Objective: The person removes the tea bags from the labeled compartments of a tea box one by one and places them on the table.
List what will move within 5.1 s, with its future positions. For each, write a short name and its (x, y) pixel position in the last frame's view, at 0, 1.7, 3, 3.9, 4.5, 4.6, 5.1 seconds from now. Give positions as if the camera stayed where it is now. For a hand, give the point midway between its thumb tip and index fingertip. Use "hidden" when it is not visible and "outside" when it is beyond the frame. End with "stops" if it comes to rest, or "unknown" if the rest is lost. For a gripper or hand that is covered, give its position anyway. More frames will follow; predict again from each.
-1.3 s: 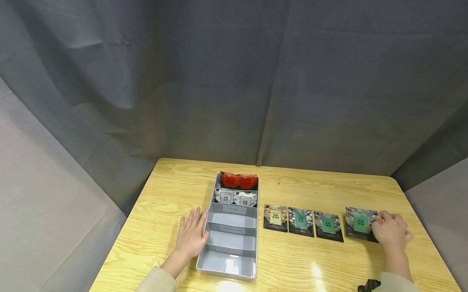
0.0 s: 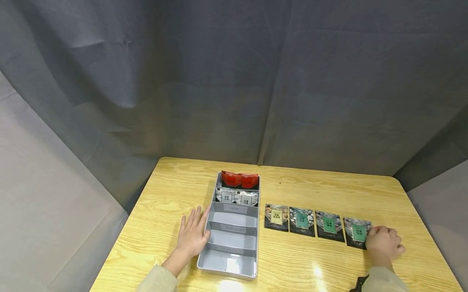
white and black tea bag: (247, 199) (247, 199) (247, 199) (245, 200) (256, 194) (260, 195) (281, 214)
right hand: (379, 226) (376, 221) (263, 193) (259, 197) (274, 187) (279, 188) (299, 204)

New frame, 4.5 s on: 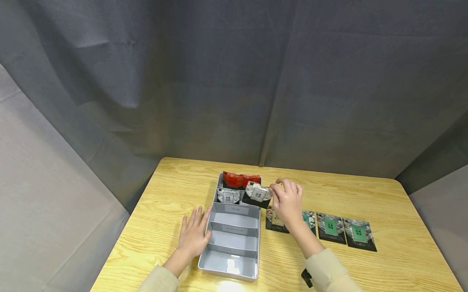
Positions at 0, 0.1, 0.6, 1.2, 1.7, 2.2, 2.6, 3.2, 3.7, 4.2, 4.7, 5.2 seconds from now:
white and black tea bag: (257, 195) (261, 196) (283, 215) (278, 245) (276, 249) stops
right hand: (276, 188) (281, 189) (300, 205) (292, 232) (290, 234) (291, 234) (291, 233) (275, 205) (255, 194) (246, 192) (246, 196) (244, 197)

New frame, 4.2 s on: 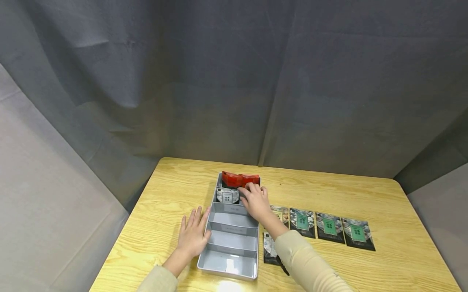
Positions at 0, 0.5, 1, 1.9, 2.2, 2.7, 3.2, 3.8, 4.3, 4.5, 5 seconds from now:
white and black tea bag: (227, 197) (229, 198) (227, 199) (240, 192) (254, 194) (283, 211) (305, 234) (308, 251) (306, 252) stops
right hand: (246, 192) (245, 196) (243, 197) (259, 188) (274, 189) (304, 204) (325, 226) (324, 239) (322, 240) stops

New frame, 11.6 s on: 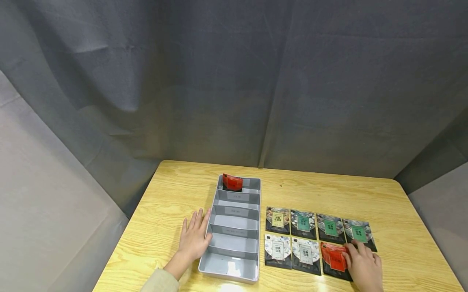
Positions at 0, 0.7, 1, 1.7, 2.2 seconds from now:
right hand: (348, 247) (343, 242) (342, 241) (276, 186) (257, 180)

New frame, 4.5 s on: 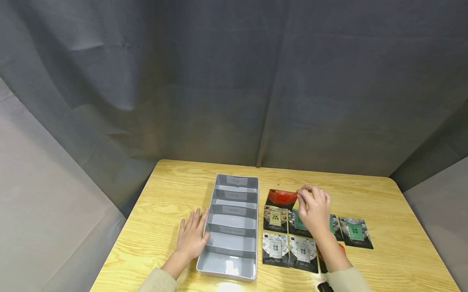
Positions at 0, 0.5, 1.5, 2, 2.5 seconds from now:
red and black tea bag: (282, 200) (330, 226) (370, 267) (367, 272) (367, 269)
right hand: (302, 193) (351, 219) (381, 250) (373, 256) (373, 255)

